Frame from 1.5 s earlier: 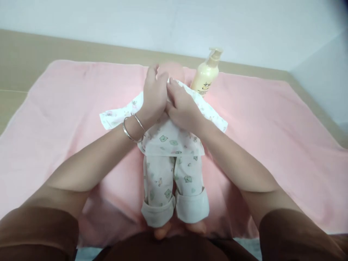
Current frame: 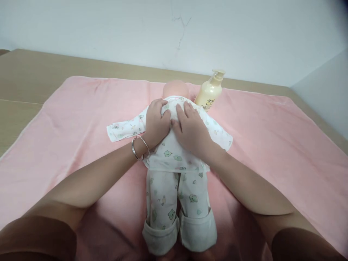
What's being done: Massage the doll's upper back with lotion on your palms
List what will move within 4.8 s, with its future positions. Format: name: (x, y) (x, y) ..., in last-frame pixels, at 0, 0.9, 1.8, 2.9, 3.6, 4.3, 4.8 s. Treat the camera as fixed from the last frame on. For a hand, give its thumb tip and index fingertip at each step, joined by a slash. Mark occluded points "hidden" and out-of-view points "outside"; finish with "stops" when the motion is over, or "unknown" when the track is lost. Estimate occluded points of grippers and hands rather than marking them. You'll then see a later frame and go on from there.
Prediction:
left hand: (165, 112)/(170, 105) (171, 113)/(175, 107) (171, 109)/(170, 113) (170, 108)/(170, 115) (170, 108)/(170, 114) (170, 107)/(169, 114) (173, 116)/(171, 118)
right hand: (174, 120)/(176, 105) (181, 109)/(185, 105) (177, 119)/(183, 106) (177, 109)/(177, 105) (177, 109)/(179, 103) (177, 110)/(179, 102) (178, 110)/(180, 106)

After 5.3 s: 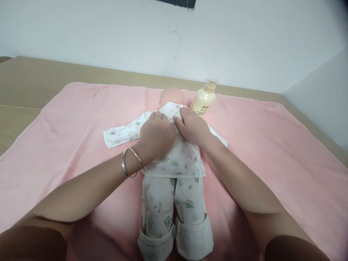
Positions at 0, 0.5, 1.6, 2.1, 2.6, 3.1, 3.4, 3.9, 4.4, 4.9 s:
left hand: (170, 122)/(166, 126) (165, 113)/(163, 122) (165, 114)/(164, 122) (165, 113)/(164, 122) (165, 119)/(166, 121) (167, 114)/(165, 120) (171, 123)/(169, 120) (165, 112)/(163, 123) (167, 117)/(169, 119) (164, 117)/(168, 112)
right hand: (176, 116)/(178, 114) (174, 120)/(177, 115) (174, 117)/(177, 110) (174, 117)/(178, 107) (173, 118)/(177, 109) (175, 123)/(181, 119) (177, 117)/(179, 116) (174, 122)/(177, 122) (176, 115)/(178, 116) (176, 118)/(170, 108)

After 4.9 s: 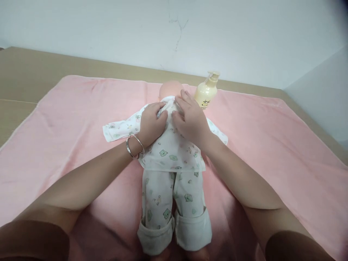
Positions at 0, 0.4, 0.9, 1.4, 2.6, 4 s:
left hand: (163, 112)/(168, 107) (163, 112)/(168, 106) (163, 112)/(168, 107) (163, 112)/(168, 107) (164, 112)/(168, 107) (164, 60)/(188, 61)
right hand: (176, 113)/(170, 102) (175, 114)/(170, 103) (175, 115)/(166, 106) (180, 113)/(169, 103) (173, 118)/(164, 111) (197, 90)/(206, 70)

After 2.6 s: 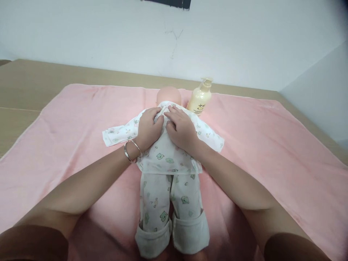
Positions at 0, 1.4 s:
left hand: (161, 117)/(165, 112) (158, 69)/(180, 70)
right hand: (170, 122)/(161, 115) (192, 95)/(200, 76)

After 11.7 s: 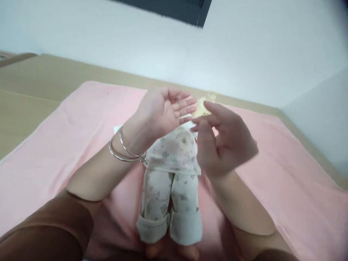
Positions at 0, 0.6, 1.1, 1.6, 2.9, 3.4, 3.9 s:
left hand: (181, 95)/(189, 91) (197, 73)/(199, 82) (179, 77)/(182, 80) (172, 86)/(182, 85) unknown
right hand: (208, 125)/(198, 110) (207, 109)/(212, 85) (204, 109)/(207, 89) (199, 108)/(205, 87) (156, 130)/(166, 73) unknown

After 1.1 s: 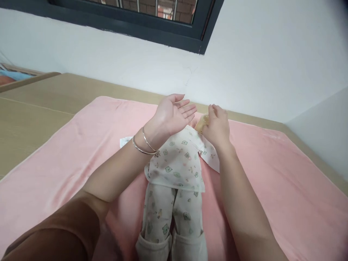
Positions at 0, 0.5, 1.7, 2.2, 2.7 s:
left hand: (183, 97)/(186, 98) (177, 105)/(187, 103) unknown
right hand: (207, 124)/(210, 106) (202, 123)/(208, 104) (163, 149)/(173, 99) unknown

